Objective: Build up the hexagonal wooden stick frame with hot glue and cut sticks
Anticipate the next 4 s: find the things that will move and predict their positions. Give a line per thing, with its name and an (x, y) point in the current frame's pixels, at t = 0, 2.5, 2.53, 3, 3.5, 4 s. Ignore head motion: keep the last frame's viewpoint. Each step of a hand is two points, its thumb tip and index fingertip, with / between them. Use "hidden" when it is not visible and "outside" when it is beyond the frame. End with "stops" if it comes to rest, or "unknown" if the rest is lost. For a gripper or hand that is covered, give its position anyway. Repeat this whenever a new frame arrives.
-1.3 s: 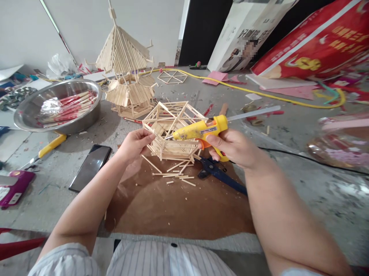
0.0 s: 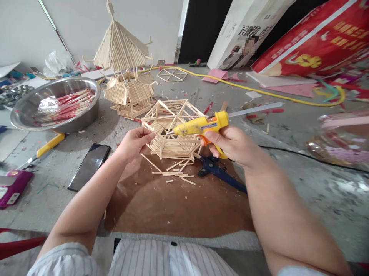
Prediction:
yellow hot glue gun: (204, 126) (214, 120) (218, 118) (250, 122) (243, 142) (243, 142)
left hand: (157, 135)/(151, 139) (157, 135)/(151, 139) (157, 135)/(151, 139) (157, 135)/(151, 140) (162, 137)/(156, 142) (165, 138)/(160, 141)
right hand: (204, 133)/(204, 140) (208, 127)/(209, 132) (211, 125)/(210, 130) (247, 116)/(241, 127) unknown

